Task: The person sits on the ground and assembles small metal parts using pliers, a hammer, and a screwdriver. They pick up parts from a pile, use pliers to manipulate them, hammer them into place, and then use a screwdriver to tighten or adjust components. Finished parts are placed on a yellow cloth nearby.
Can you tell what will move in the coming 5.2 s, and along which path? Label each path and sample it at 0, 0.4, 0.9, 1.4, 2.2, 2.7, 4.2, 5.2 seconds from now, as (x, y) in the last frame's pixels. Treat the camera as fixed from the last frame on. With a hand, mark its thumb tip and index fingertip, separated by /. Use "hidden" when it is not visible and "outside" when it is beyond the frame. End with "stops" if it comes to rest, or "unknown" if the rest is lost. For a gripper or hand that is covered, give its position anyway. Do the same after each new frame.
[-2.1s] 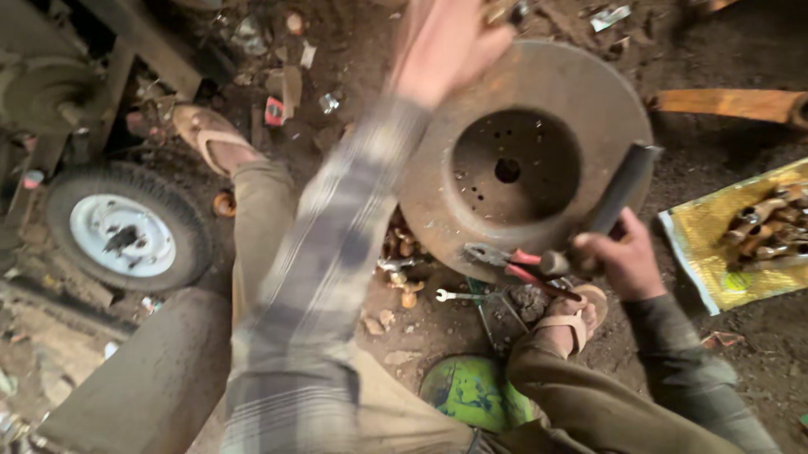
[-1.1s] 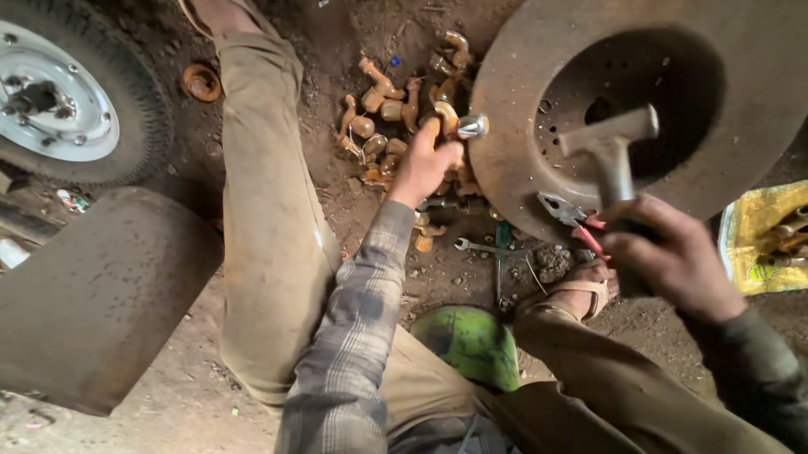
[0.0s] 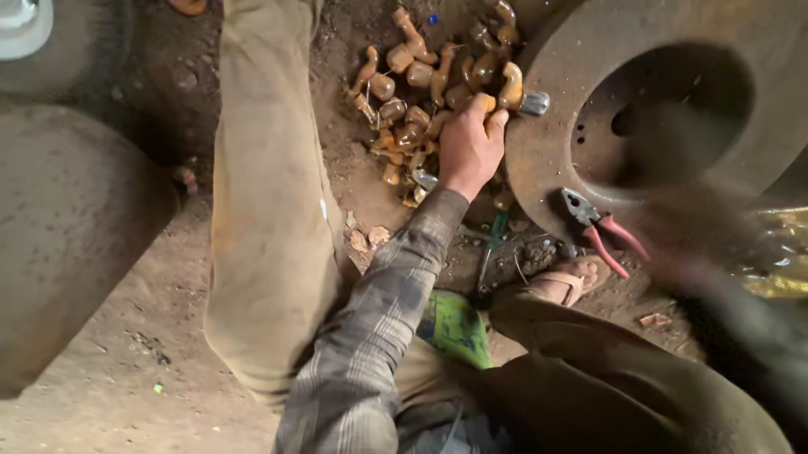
hammer with metal pipe handle: (688, 189) (717, 168) (760, 137) (587, 147) (731, 133) (651, 149) (648, 177) (630, 176)
rusty metal tap: (511, 91) (515, 87) (516, 89) (523, 89) (522, 82) (520, 84) (515, 101) (522, 110)
left hand: (504, 110)/(494, 105) (504, 110)/(496, 105) (503, 106)/(493, 99) (510, 111)/(499, 114) (513, 105)/(502, 108) (506, 105)/(497, 105) (504, 121)/(498, 133) (516, 94)/(505, 90)
right hand: (604, 200)/(621, 162) (667, 210)/(692, 157) (673, 211)/(688, 196) (580, 203)/(605, 192) (632, 214)/(656, 172) (625, 211)/(647, 180) (621, 227)/(635, 216) (621, 210)/(640, 197)

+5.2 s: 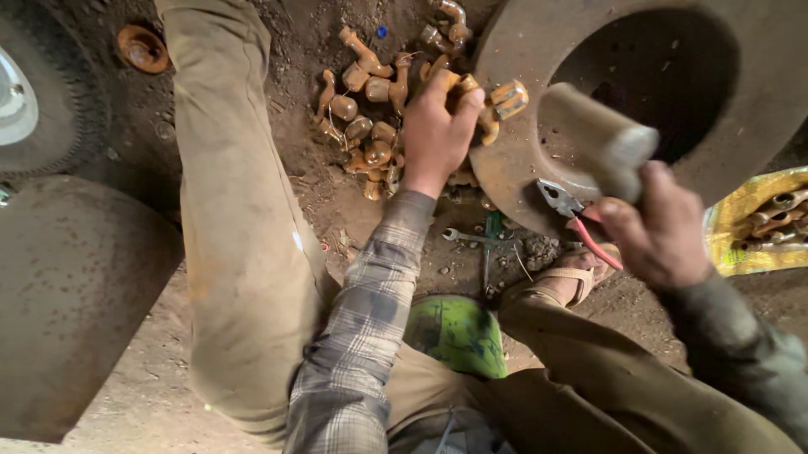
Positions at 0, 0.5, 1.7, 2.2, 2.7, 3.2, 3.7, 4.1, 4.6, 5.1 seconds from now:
hammer with metal pipe handle: (612, 158) hidden outside outside outside (769, 73) (643, 111) (610, 136) (645, 136) outside
rusty metal tap: (485, 106) (491, 103) (499, 91) (492, 94) (495, 92) (486, 93) (486, 84) (492, 80) (496, 84) (500, 83)
left hand: (475, 91)/(465, 88) (484, 85)/(468, 81) (491, 72)/(479, 74) (486, 75)/(474, 75) (488, 75)/(471, 73) (481, 73)/(474, 68) (483, 61)/(475, 59) (486, 52)/(478, 46) (493, 60)/(472, 44) (495, 60)/(481, 56)
right hand: (605, 196)/(627, 177) (642, 173)/(645, 161) (689, 220)/(669, 204) (728, 215)/(701, 214) (724, 173)/(703, 180) (725, 171)/(707, 173) (651, 178)/(658, 178) (609, 179)/(622, 171) (624, 172)/(628, 170) (693, 185)/(702, 168)

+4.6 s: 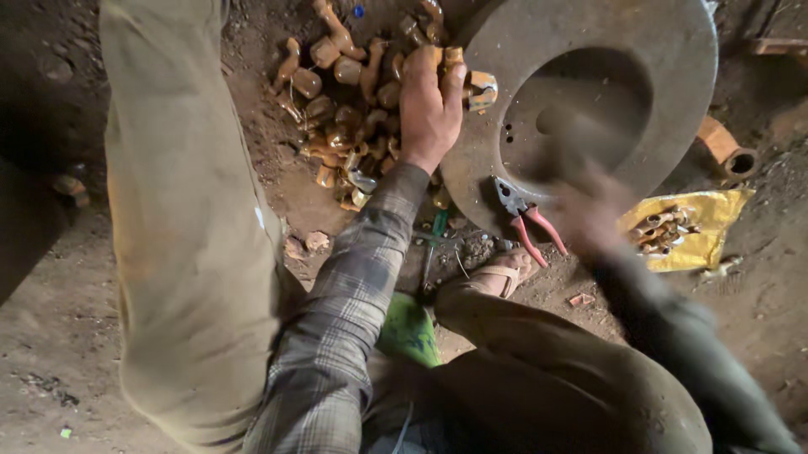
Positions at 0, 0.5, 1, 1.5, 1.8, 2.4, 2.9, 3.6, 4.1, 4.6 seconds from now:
hammer with metal pipe handle: (574, 151) (721, 226) (604, 127) (604, 180) (589, 161) stops
rusty metal tap: (461, 83) (465, 82) (461, 90) (542, 135) (535, 165) (536, 202) (557, 216) (635, 259) (667, 261) (670, 300)
left hand: (462, 59)/(442, 39) (464, 59)/(449, 53) (463, 70)/(452, 63) (535, 144)/(524, 125) (548, 172)/(537, 152) outside outside (499, 242)/(504, 224) (513, 261)/(523, 234) outside
right hand: (563, 179)/(565, 178) (608, 197)/(613, 184) (597, 185)/(605, 184) (536, 183)/(562, 135) (520, 189)/(535, 161) (530, 218)/(546, 198) (558, 218)/(557, 214) (636, 254)/(629, 243) (676, 244)/(682, 244) (692, 304)/(690, 283)

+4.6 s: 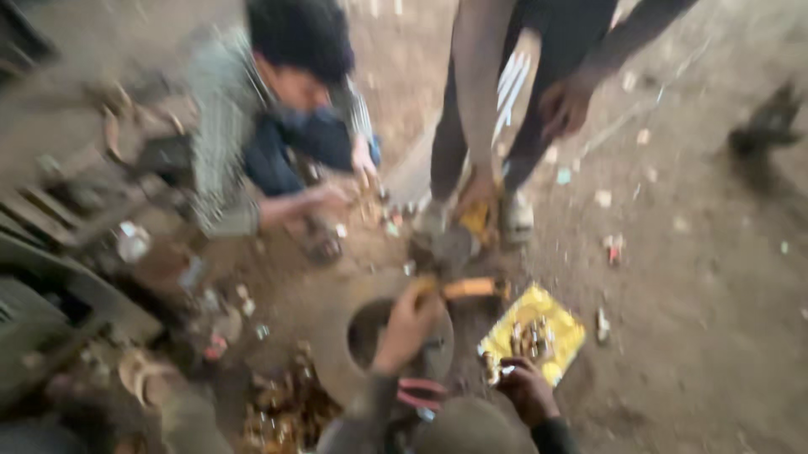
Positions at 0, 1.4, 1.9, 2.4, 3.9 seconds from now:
hammer with metal pipe handle: (402, 349) (402, 349) (402, 349) hidden (377, 387)
rusty metal tap: (497, 368) outside outside (303, 436) (336, 395)
left hand: (437, 300)/(432, 278) outside/(326, 453) outside/(335, 450) (310, 437)/(305, 424) (344, 399)/(333, 399)
right hand: (502, 359)/(495, 352) outside outside (494, 270)/(499, 247) (401, 396)/(411, 387)

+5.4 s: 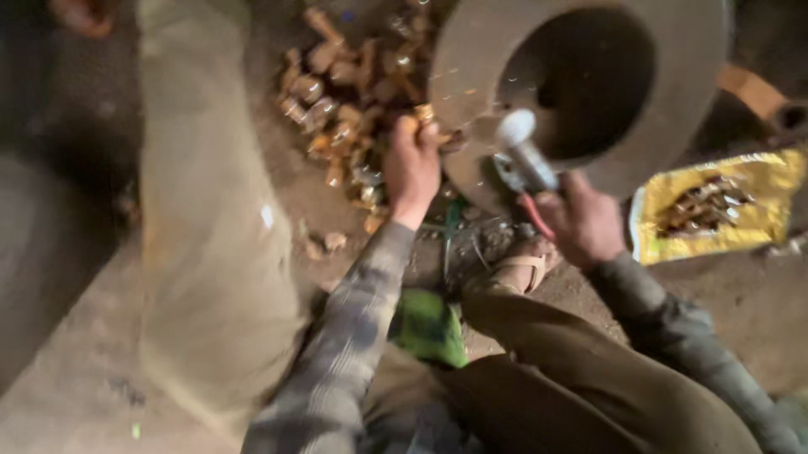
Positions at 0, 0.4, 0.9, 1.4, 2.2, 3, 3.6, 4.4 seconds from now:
hammer with metal pipe handle: (524, 154) (514, 169) (505, 181) (495, 184) (553, 186) (515, 150) (570, 155) (531, 148)
rusty metal tap: (432, 126) (432, 131) (428, 138) (425, 135) (423, 140) (414, 132) (422, 137) (432, 143)
left hand: (432, 121)/(421, 124) (432, 125)/(421, 128) (424, 130)/(416, 135) (422, 132)/(416, 133) (417, 122)/(413, 126) (408, 142)/(409, 125) (415, 147)/(414, 132) (423, 150)/(422, 131)
right hand: (544, 192)/(559, 190) (540, 202)/(558, 188) (534, 214)/(552, 202) (524, 215)/(541, 194) (561, 224)/(560, 225) (541, 201)/(556, 187) (544, 200)/(565, 181) (544, 190)/(563, 179)

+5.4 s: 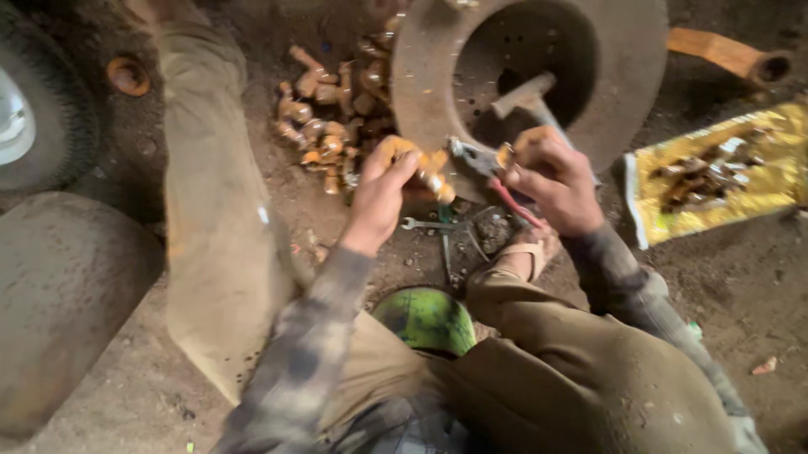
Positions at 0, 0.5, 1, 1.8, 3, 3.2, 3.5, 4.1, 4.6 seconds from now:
hammer with metal pipe handle: (540, 113) (540, 113) (540, 113) (547, 129) stops
rusty metal tap: (429, 173) (455, 209) (461, 197) (461, 203) (462, 223) stops
broken tap knob piece: (505, 155) (680, 246) (727, 192) hidden hidden hidden hidden hidden hidden
left hand: (414, 156)/(418, 157) (455, 200)/(450, 199) (458, 193)/(453, 191) (445, 182)/(456, 182) (456, 198)/(459, 209) (459, 200)/(464, 205) (462, 201)/(461, 207) (466, 202)/(464, 207) (459, 196)/(462, 202)
right hand: (509, 183)/(516, 174) (657, 235)/(670, 236) (711, 198)/(734, 177) (565, 185)/(573, 165) (500, 223)/(499, 210) (500, 245)/(491, 194) (508, 226)/(492, 209) (497, 225)/(499, 214) (505, 228)/(510, 211)

